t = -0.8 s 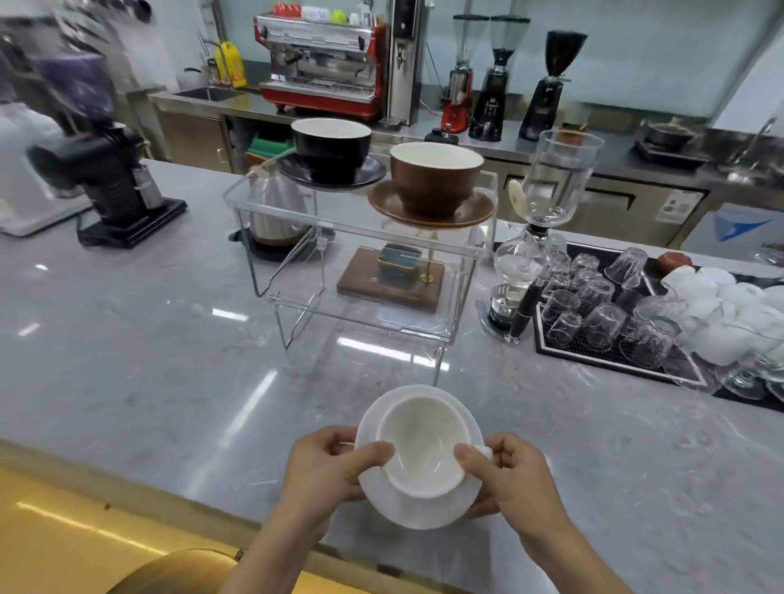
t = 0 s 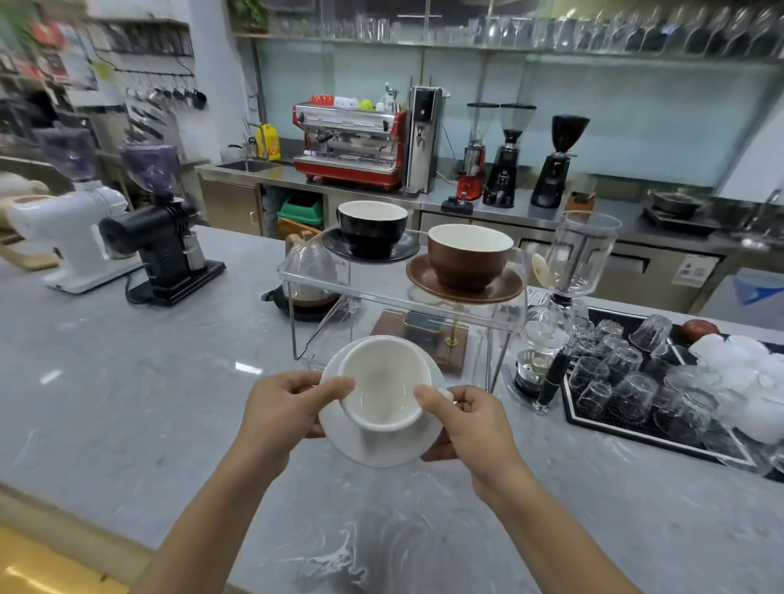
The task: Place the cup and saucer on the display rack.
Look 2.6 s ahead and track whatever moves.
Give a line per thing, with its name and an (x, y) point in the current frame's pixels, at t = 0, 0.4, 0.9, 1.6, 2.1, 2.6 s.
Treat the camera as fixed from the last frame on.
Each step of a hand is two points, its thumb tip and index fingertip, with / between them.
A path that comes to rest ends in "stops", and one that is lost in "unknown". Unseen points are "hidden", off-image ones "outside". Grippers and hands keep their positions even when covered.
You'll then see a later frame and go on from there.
white cup and saucer: (383, 397) (381, 356) (395, 326) (402, 329) stops
left hand: (348, 386)/(345, 386) (356, 338)/(348, 346) (375, 306)/(360, 316) (388, 302)/(373, 315) (382, 313)/(368, 321) (380, 303)/(364, 330)
right hand: (414, 390)/(429, 404) (408, 345)/(415, 359) (424, 309)/(428, 321) (434, 304)/(441, 324) (428, 304)/(438, 324) (442, 314)/(445, 327)

